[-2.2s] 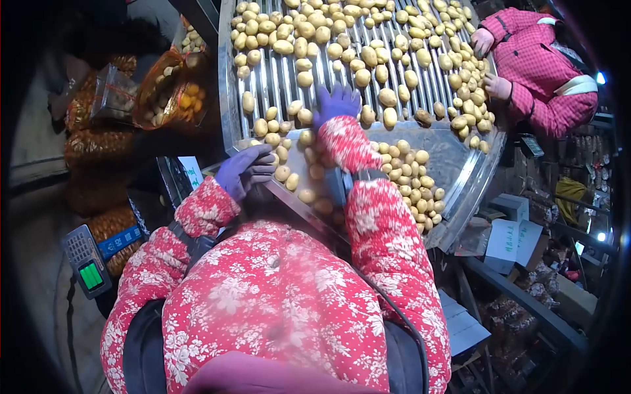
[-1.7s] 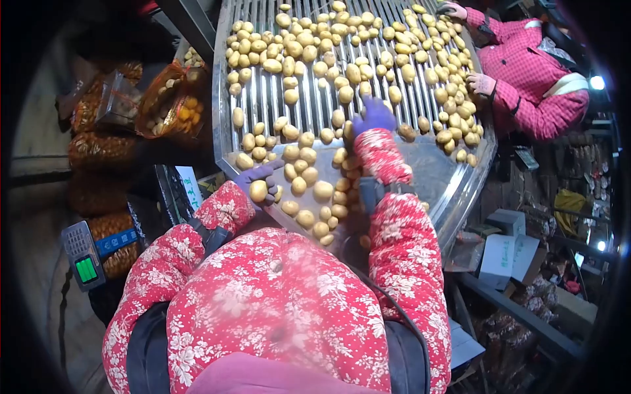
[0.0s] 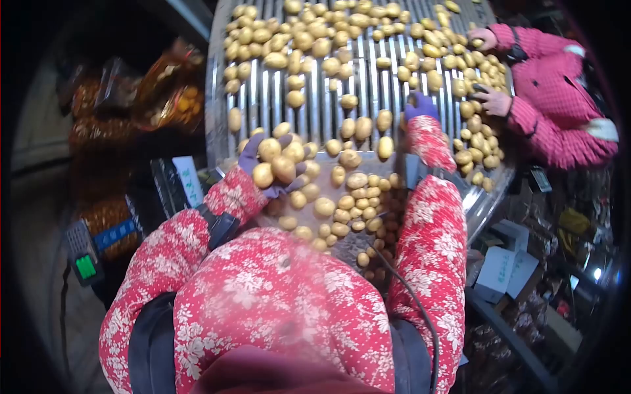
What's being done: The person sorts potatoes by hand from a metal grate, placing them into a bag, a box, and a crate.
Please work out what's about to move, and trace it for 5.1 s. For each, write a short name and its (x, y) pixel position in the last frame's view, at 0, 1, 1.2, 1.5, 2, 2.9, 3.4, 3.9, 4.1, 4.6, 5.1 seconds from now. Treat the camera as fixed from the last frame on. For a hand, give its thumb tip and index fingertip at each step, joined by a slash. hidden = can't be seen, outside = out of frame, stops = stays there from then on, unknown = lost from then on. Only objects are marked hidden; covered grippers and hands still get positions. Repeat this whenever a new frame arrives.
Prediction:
handful of yellow potatoes: (277, 161) (151, 218) (160, 217) hidden hidden hidden hidden hidden hidden hidden hidden
handful of yellow potatoes: hidden hidden hidden hidden (250, 213) (244, 239) (227, 225) (234, 234) (226, 237) (171, 233) hidden
left hand: (259, 133)/(292, 135) (140, 222)/(151, 214) (149, 225)/(156, 221) (217, 204)/(239, 202) (259, 202)/(266, 189) (258, 227)/(268, 205) (217, 206)/(242, 203) (220, 211)/(247, 201) (214, 213)/(246, 202) (157, 222)/(168, 210) (169, 213)/(162, 202)
right hand: (404, 103)/(411, 91) (271, 236)/(269, 227) (287, 242)/(283, 227) (334, 212)/(338, 199) (401, 227)/(410, 218) (293, 228)/(303, 209) (312, 196)/(314, 177) (291, 168)/(281, 153) (273, 186)/(276, 168) (272, 186)/(273, 171) (236, 168)/(236, 150)

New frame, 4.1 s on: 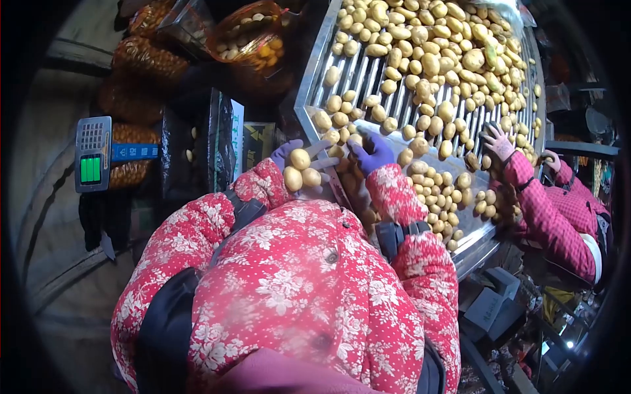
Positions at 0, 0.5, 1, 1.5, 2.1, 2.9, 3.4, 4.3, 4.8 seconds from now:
handful of yellow potatoes: (300, 170) (227, 151) hidden hidden hidden hidden hidden hidden hidden
handful of three potatoes: hidden hidden hidden hidden (390, 152) (345, 148) (350, 141) (354, 130) (327, 124)
left hand: (302, 140)/(334, 144) (216, 134)/(235, 126) (220, 138)/(217, 126) (355, 180)/(359, 169) (361, 129)/(377, 142) (349, 125)/(368, 137) (356, 116)/(377, 133) (353, 112)/(368, 111) (318, 95)/(346, 102)
right hand: (352, 144)/(358, 130) (355, 143)/(359, 131) (319, 117)/(323, 101) (371, 205)/(383, 179) (389, 157)/(400, 139) (443, 135)/(449, 129) (419, 148)/(434, 131) (409, 91)/(426, 81) (402, 130)/(378, 123)

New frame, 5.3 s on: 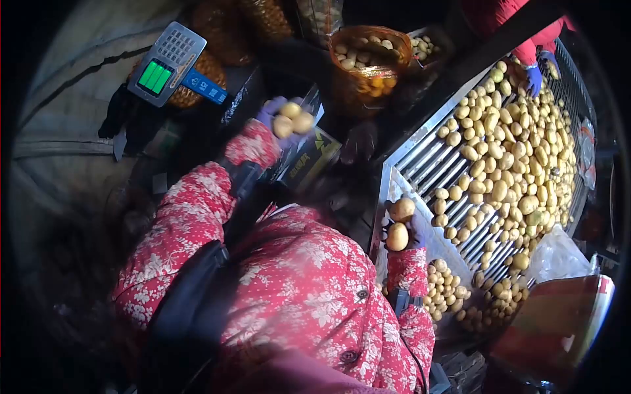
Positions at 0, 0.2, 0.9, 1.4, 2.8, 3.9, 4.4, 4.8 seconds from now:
handful of three potatoes: (292, 120) (268, 102) hidden hidden hidden hidden hidden hidden
pair of large potatoes: (399, 223) (382, 201) (361, 94) (368, 53) hidden hidden hidden hidden
left hand: (280, 99)/(299, 102) (279, 117)/(294, 126) (351, 71)/(368, 83) (371, 39)/(369, 44) (425, 159)/(444, 144) (409, 236)/(433, 229) (433, 238)/(432, 235) (431, 273)/(432, 270)
right hand: (420, 216)/(404, 200) (390, 192)/(386, 175) (365, 213)/(360, 203) (368, 215)/(365, 201) (396, 263)/(407, 255) (413, 291)/(421, 289) (461, 298)/(464, 296) (463, 293)/(467, 293)

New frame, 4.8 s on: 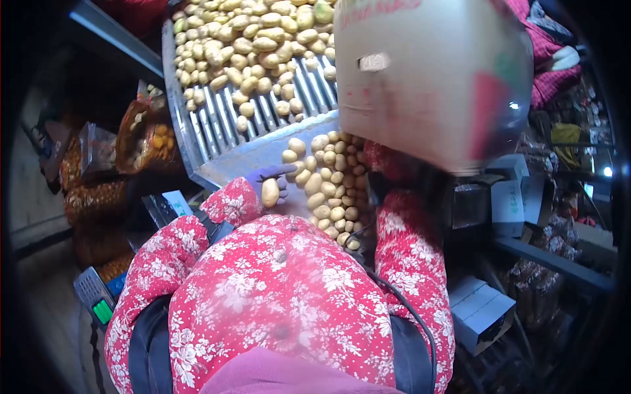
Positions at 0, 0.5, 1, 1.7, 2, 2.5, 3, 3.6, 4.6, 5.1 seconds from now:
pair of oval potatoes: (270, 192) (246, 186) (243, 180) (240, 189) (233, 188) (200, 208) (179, 258) hidden hidden hidden
left hand: (284, 177)/(294, 169) (237, 163)/(261, 154) (226, 159)/(251, 155) (229, 177)/(242, 168) (216, 169)/(247, 168) (177, 203)/(196, 187) (163, 256)/(172, 243) (174, 210)/(176, 202) (240, 159)/(233, 160) (257, 161)/(264, 165)
right hand: (369, 128)/(376, 121) (289, 158)/(289, 144) (242, 192)/(233, 167) (244, 161)/(244, 164) (253, 155)/(248, 164) (260, 199)/(245, 184) (268, 183)/(258, 179) (268, 206)/(260, 194) (517, 272)/(539, 160) (309, 188)/(311, 173)

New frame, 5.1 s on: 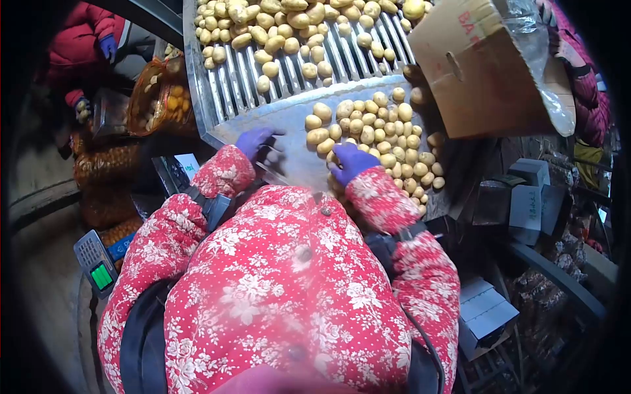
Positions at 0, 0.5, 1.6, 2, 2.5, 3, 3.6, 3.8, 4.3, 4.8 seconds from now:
handful of yellow potatoes: hidden (278, 168) (298, 169) (282, 157) (264, 138) (296, 155) (270, 158) (273, 159) stops
round brownish potato: hidden hidden hidden (333, 149) (300, 90) stops
left hand: (273, 129)/(282, 134) (286, 142)/(305, 147) (304, 152)/(323, 154) (282, 131)/(310, 143) (265, 110)/(294, 110) (294, 137)/(318, 130) (252, 130)/(287, 135) (288, 180)/(296, 153) (261, 128)/(294, 141) (265, 130)/(293, 143)
right hand: (332, 166)/(336, 149) (317, 169)/(321, 148) (403, 126)/(413, 114) (375, 141)/(387, 126) (417, 128)/(431, 116) (326, 158)/(344, 128) (366, 211)/(369, 196) (361, 226)/(362, 215) (348, 210)/(348, 196) (318, 167)/(321, 136)

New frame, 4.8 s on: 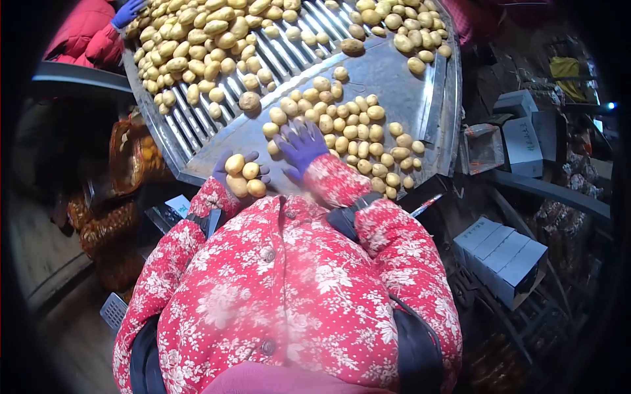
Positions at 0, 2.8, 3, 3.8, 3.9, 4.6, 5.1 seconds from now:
handful of yellow potatoes: (245, 176) (169, 189) (148, 229) (150, 258) hidden hidden hidden
small yellow potato: hidden (261, 145) (261, 145) (230, 137) (204, 158) hidden hidden
left hand: (227, 150)/(256, 153) (150, 192)/(156, 200) (137, 236)/(146, 238) (150, 252)/(154, 251) (150, 231)/(155, 227) (156, 110)/(150, 111) (163, 128)/(143, 130)
right hand: (286, 167)/(277, 138) (348, 106)/(346, 90) (312, 124)/(304, 109) (228, 146)/(225, 128) (205, 170)/(198, 149) (255, 154)/(254, 141) (220, 47)/(228, 24)

